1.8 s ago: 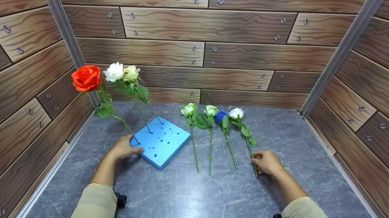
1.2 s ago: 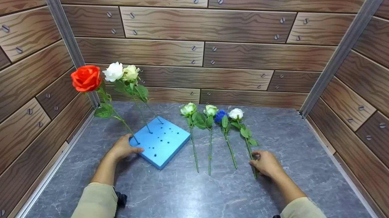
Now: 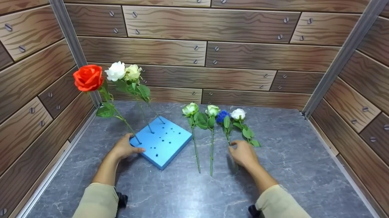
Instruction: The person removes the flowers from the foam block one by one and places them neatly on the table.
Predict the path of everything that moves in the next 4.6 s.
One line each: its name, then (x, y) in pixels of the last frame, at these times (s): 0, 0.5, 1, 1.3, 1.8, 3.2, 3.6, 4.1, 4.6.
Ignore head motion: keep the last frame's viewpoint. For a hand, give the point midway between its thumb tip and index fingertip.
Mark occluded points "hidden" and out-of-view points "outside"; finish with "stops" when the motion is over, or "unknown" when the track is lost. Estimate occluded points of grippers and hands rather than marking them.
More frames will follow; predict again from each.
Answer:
red rose with long leafy stem: (109, 101) (109, 101) (109, 101) (109, 101) (109, 101) (109, 101) (116, 102) (127, 103) (141, 100)
right hand: (235, 147) (204, 145) (178, 143) (168, 143) (155, 140) (143, 141) (144, 141) stops

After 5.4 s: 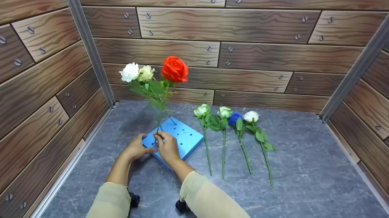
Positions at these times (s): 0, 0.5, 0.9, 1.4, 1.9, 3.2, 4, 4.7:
red rose with long leafy stem: (167, 94) (189, 90) (203, 92) (214, 88) (223, 89) (220, 89) (224, 90) (230, 93)
right hand: (161, 137) (168, 133) (173, 129) (189, 128) (200, 130) (211, 136) (220, 140) (230, 144)

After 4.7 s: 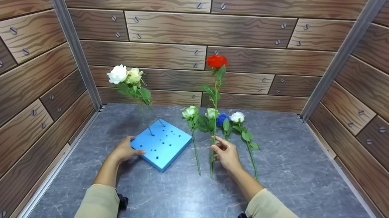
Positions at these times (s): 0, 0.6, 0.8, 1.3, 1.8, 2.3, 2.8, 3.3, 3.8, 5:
red rose with long leafy stem: (216, 94) (226, 99) (230, 100) (238, 106) (247, 113) (253, 120) (260, 126) (264, 134) (263, 140) (263, 143)
right hand: (217, 143) (228, 146) (232, 147) (242, 152) (252, 156) (258, 161) (267, 166) (272, 169) (273, 173) (276, 174)

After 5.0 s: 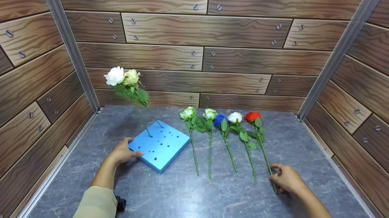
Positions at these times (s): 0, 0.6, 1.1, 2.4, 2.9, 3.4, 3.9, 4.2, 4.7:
right hand: (274, 173) (273, 166) (267, 155) (206, 138) (184, 137) (165, 134) (157, 133) stops

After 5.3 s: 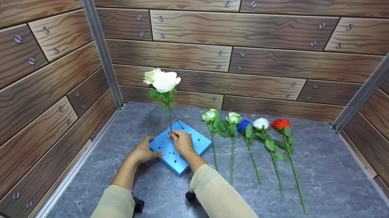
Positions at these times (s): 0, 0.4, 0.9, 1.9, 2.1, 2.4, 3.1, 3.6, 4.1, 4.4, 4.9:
large white rose with thin stem: (169, 104) (173, 107) (173, 110) (187, 91) (191, 86) (196, 87) (202, 92) (205, 97) (216, 102) (222, 104) (228, 106)
right hand: (175, 135) (176, 136) (176, 135) (183, 129) (187, 126) (192, 127) (202, 134) (209, 140) (220, 146) (225, 149) (231, 151)

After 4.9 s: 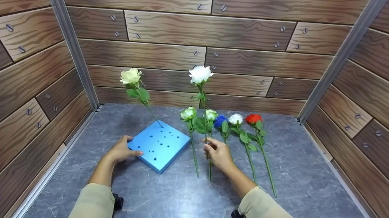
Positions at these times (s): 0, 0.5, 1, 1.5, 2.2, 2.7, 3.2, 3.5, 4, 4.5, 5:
large white rose with thin stem: (204, 102) (212, 106) (222, 107) (229, 112) (244, 116) (258, 118) (271, 120) (276, 123) (282, 129) (285, 137) (281, 144)
right hand: (208, 145) (216, 148) (225, 149) (233, 154) (247, 156) (258, 158) (271, 159) (276, 162) (284, 166) (291, 170) (293, 172)

